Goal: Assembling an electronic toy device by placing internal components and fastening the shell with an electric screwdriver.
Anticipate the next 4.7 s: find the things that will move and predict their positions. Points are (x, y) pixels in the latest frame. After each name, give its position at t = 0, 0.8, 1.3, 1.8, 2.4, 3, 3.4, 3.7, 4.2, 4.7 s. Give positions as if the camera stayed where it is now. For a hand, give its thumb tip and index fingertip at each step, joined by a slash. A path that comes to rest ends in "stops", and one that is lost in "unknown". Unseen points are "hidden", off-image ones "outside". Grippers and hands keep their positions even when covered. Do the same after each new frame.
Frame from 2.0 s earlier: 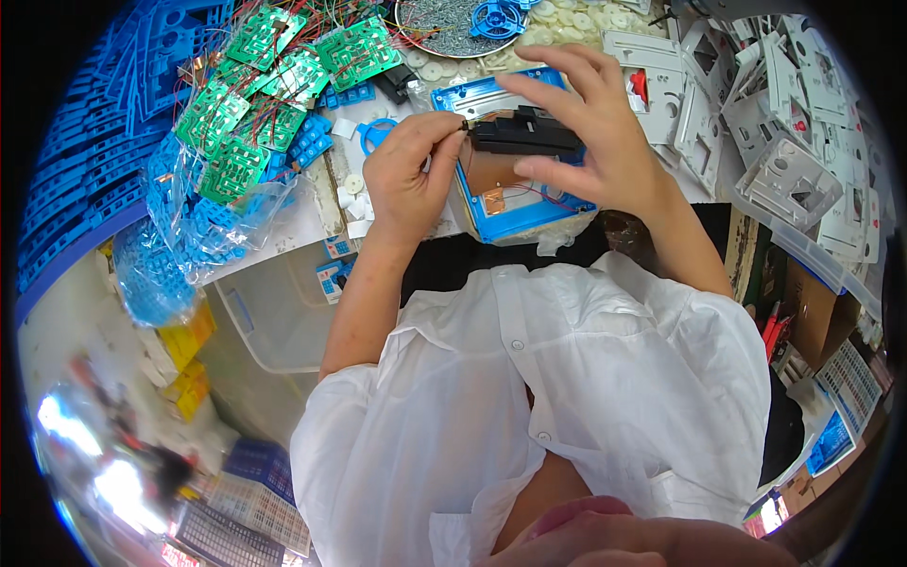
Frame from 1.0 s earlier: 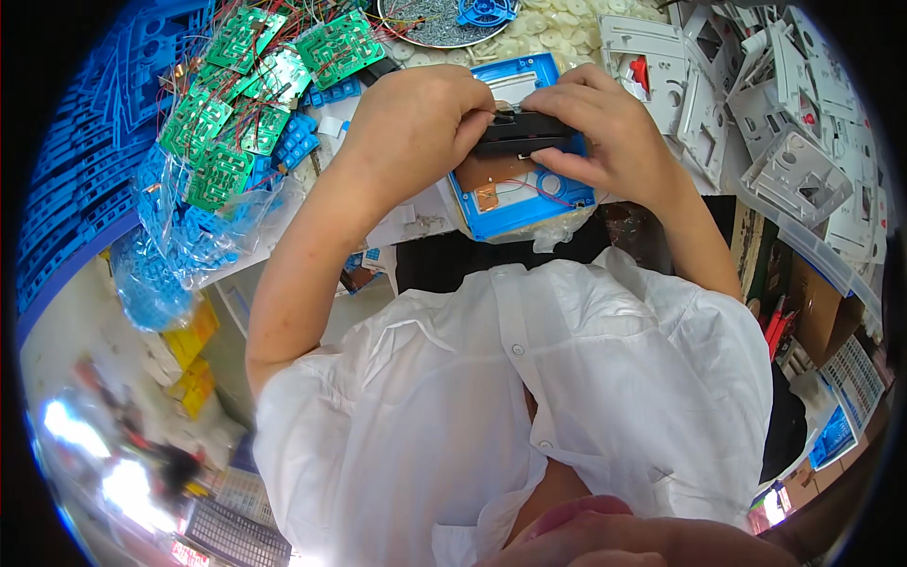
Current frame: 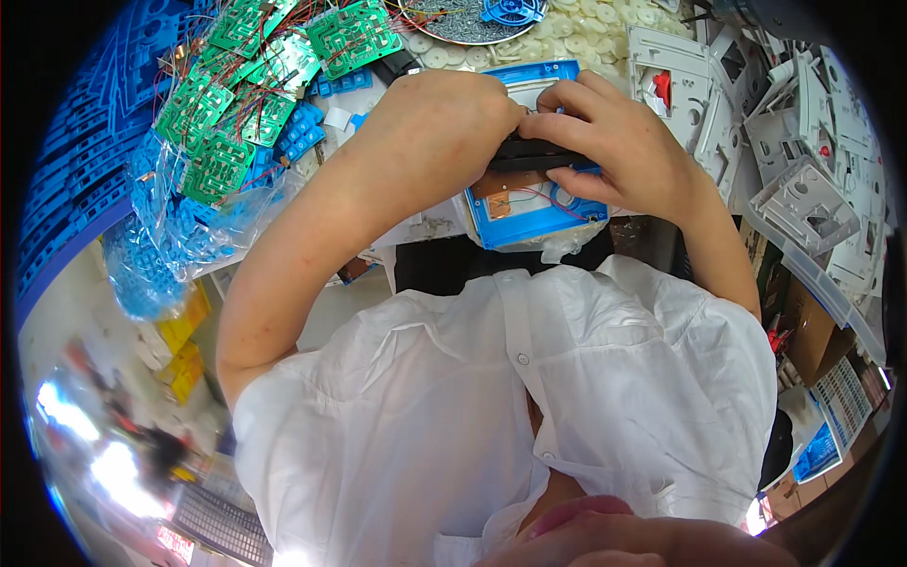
gray electric screwdriver: (777, 17) (777, 17) (777, 17) (801, 79) (816, 216) (780, 157) (753, 153) (741, 150) (732, 166) (712, 123)
left hand: (492, 133)/(488, 132) (503, 127)/(492, 124) (503, 90)/(498, 80) outside (535, 161)/(537, 151) (516, 181)/(494, 135) (515, 175)/(502, 139) (514, 178)/(504, 139) (515, 178)/(505, 143) (516, 174)/(506, 146)
right hand: (563, 167)/(529, 130) (564, 164)/(527, 126) (791, 143)/(859, 155) unknown

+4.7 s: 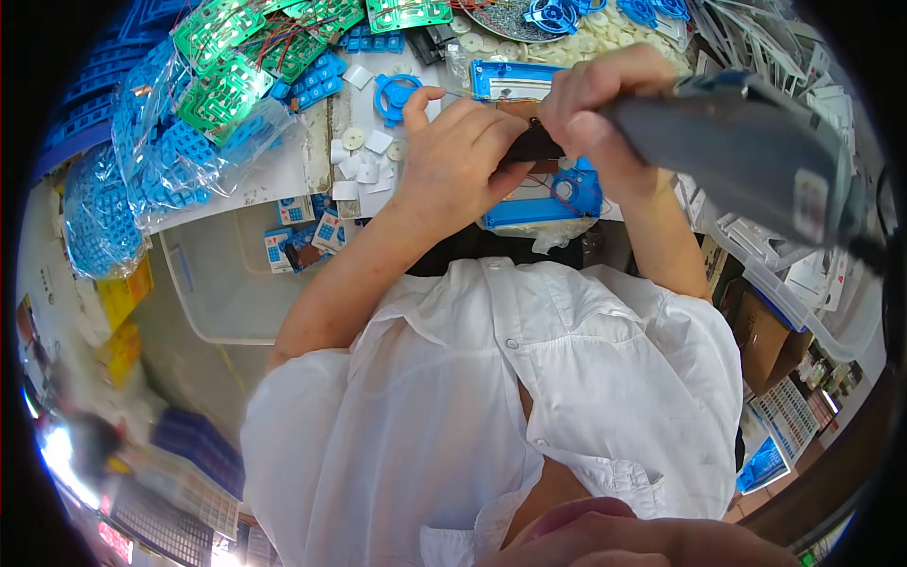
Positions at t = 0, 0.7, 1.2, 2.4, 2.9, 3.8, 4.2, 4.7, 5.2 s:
black plastic roller module: (533, 143) (523, 81) (535, 88) (582, 83) (582, 83) (582, 83) (582, 83) (582, 83) (507, 91)
blue toy shell with circuit board: (541, 170) (541, 170) (541, 170) (541, 170) (541, 170) (541, 170) (541, 170) (541, 170) (525, 143)
gray electric screwdriver: (716, 142) hidden hidden hidden hidden (810, 185) (753, 83) (693, 54) (739, 60)
left hand: (521, 164)/(522, 135) (506, 83)/(496, 45) (485, 128)/(505, 91) (509, 33)/(503, 11) outside (570, 141)/(576, 130) (541, 104)/(553, 83) (540, 104)/(552, 83) (461, 127)/(455, 81)
right hand: (582, 125)/(602, 93) (563, 111)/(551, 70) (569, 109)/(546, 63) (672, 107)/(688, 74) unknown

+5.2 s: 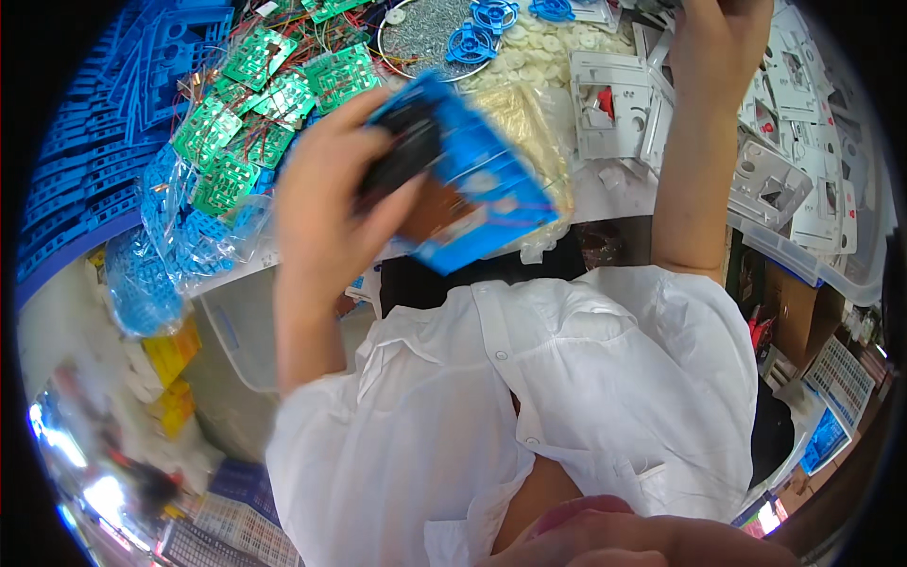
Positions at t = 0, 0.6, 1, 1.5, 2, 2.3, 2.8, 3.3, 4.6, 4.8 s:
blue toy shell with circuit board: (456, 177) (307, 357) (317, 298) hidden hidden hidden hidden hidden hidden hidden
gray electric screwdriver: (638, 12) outside stops
blue plastic ring piece: (471, 45) (471, 45) (465, 48) (517, 175) (509, 175) (514, 172) (514, 172) (514, 172) (514, 172) hidden
blue frame with keypad grid: hidden hidden hidden hidden hidden hidden (167, 56) (155, 85) (386, 176) (392, 171)
white printed faceplate: hidden hidden hidden hidden hidden hidden (672, 143) (653, 153) (508, 124) (447, 104)
left hand: (400, 180)/(376, 147) (331, 376)/(316, 371) (322, 307)/(322, 313) (427, 167)/(424, 152) (474, 81)/(466, 69) (268, 43)/(258, 39) (154, 67)/(137, 76) (91, 107)/(88, 104) (442, 142)/(477, 142) (453, 146)/(485, 142)

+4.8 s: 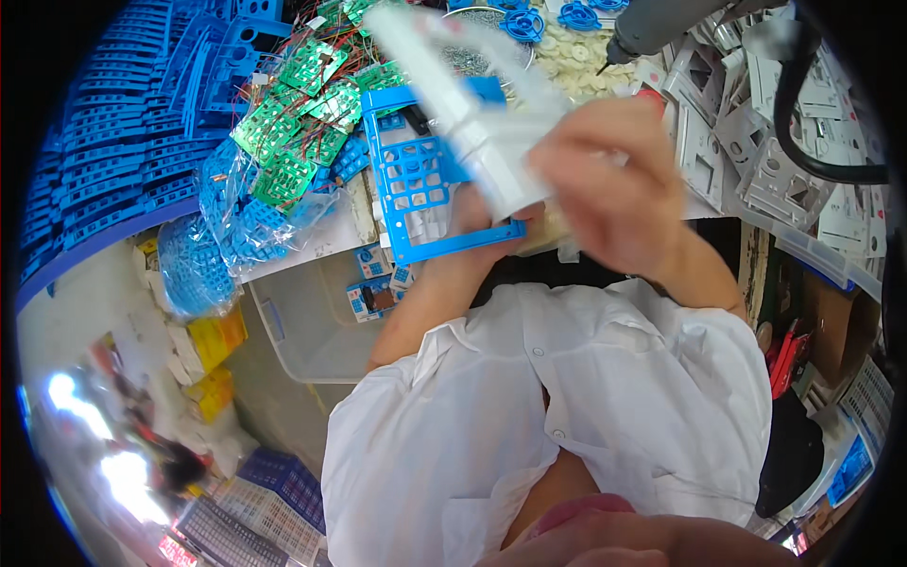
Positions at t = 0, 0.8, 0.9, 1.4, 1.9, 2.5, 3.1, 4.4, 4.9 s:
blue frame with keypad grid: (439, 170) (468, 183) (460, 185) (479, 170) (469, 174) (463, 179) (462, 183) (447, 154) (461, 129)
white printed faceplate: (475, 106) (476, 177) (467, 182) (463, 200) (468, 215) (461, 218) (463, 221) (449, 168) (464, 133)
left hand: (494, 148)/(525, 145) (387, 176)/(443, 139) (406, 201)/(428, 156) (429, 215)/(417, 169) (433, 223)/(409, 176) (375, 217)/(392, 186) (383, 229)/(389, 191) (377, 167)/(389, 141) (431, 217)/(413, 176)
right hand: (539, 182)/(528, 146) (510, 166)/(517, 79) (499, 167)/(505, 81) (506, 181)/(498, 105) (507, 202)/(498, 109) (503, 201)/(493, 116) (504, 200)/(486, 120) (525, 202)/(505, 148) (535, 198)/(516, 122)

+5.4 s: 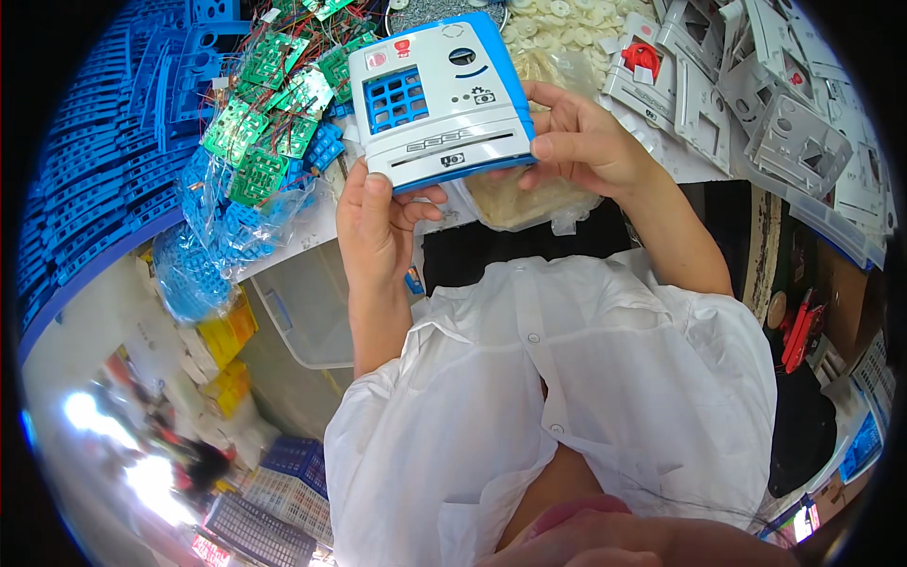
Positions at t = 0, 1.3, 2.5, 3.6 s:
blue frame with keypad grid: (437, 108) (484, 98) (513, 140) (509, 142)
white printed faceplate: (439, 106) (481, 125) (510, 144) (507, 145)
left hand: (368, 173)/(398, 145) (370, 158)/(393, 123) (477, 176)/(425, 127) (475, 184)/(457, 131)
right hand: (531, 147)/(492, 101) (568, 169)/(551, 127) (564, 145)/(552, 97) (568, 128)/(561, 93)

